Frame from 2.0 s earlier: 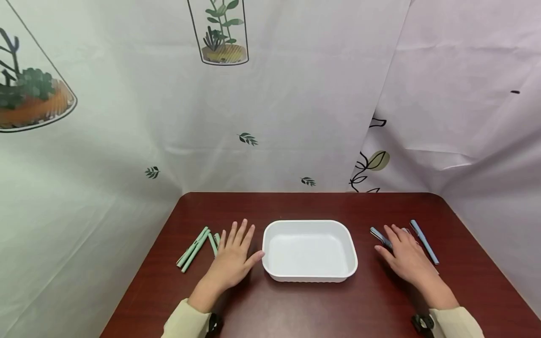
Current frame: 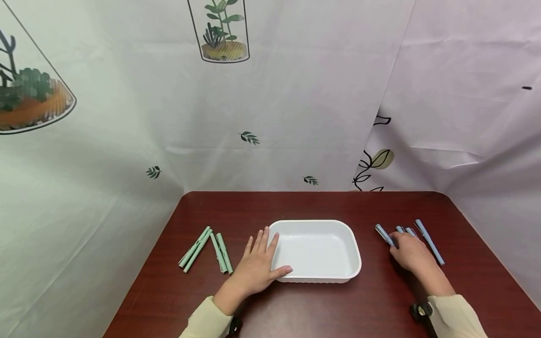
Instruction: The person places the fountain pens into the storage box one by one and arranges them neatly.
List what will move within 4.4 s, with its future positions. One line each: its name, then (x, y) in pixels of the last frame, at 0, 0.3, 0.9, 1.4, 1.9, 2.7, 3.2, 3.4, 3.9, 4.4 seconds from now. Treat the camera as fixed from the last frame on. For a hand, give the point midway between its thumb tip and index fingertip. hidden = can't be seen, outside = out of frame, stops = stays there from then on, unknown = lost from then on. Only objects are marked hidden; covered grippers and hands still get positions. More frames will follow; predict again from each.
light blue fountain pen: (392, 244) (392, 246) (381, 242) (366, 241) (347, 239) (325, 241) (312, 243) (307, 244) (295, 248) (285, 249)
right hand: (392, 244) (391, 244) (378, 239) (363, 237) (345, 234) (322, 237) (310, 240) (304, 240) (292, 245) (282, 252)

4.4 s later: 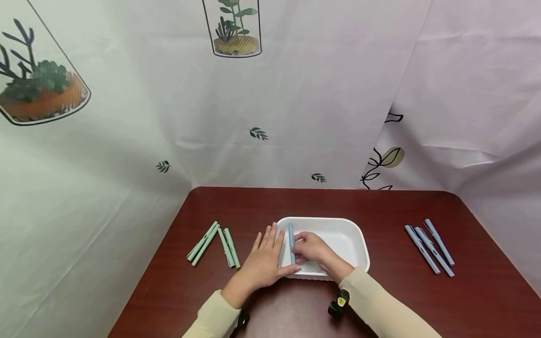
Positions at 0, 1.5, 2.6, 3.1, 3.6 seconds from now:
right hand: (289, 249) (291, 250) (353, 220) (389, 222) (412, 226)

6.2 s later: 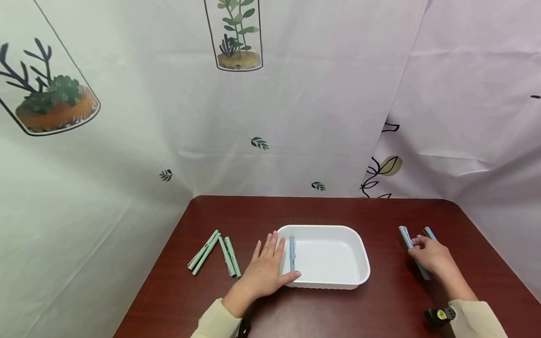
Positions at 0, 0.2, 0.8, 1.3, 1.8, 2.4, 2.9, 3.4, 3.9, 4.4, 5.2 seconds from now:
light blue fountain pen: (414, 253) (411, 253) (398, 247) (388, 246) (377, 245) (359, 246) (349, 247) (339, 247) (327, 248) (320, 249) (308, 252)
right hand: (414, 250) (409, 249) (397, 243) (385, 242) (372, 242) (354, 242) (344, 243) (335, 243) (322, 244) (314, 246) (303, 251)

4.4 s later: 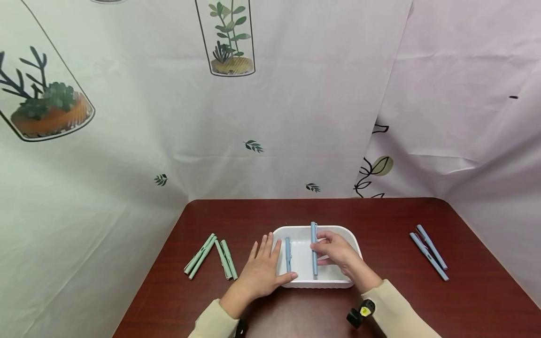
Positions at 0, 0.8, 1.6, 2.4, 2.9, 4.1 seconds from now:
light blue fountain pen: (314, 249) (303, 252) (296, 255) stops
right hand: (309, 246) (298, 251) (291, 257) (292, 262) (293, 261) (318, 244)

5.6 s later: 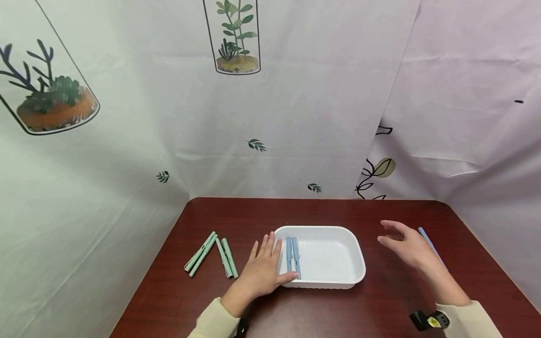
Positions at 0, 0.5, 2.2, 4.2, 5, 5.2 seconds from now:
light blue fountain pen: (430, 259) (430, 259) (430, 259) hidden (398, 249) (395, 247)
right hand: (380, 233) (398, 235) (425, 245) unknown

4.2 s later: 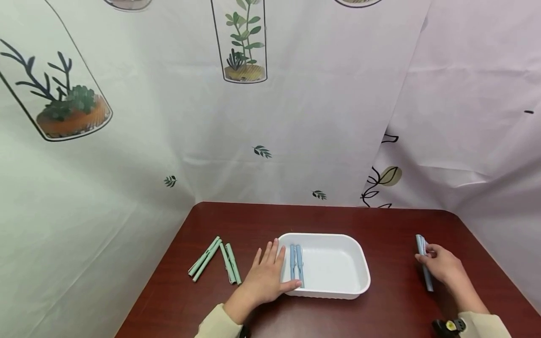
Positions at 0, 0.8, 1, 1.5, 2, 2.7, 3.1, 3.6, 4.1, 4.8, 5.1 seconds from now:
light blue fountain pen: hidden (403, 259) (400, 256) (381, 253) (360, 251) (341, 255) (335, 257) (326, 260) (320, 262) (314, 263) (310, 263)

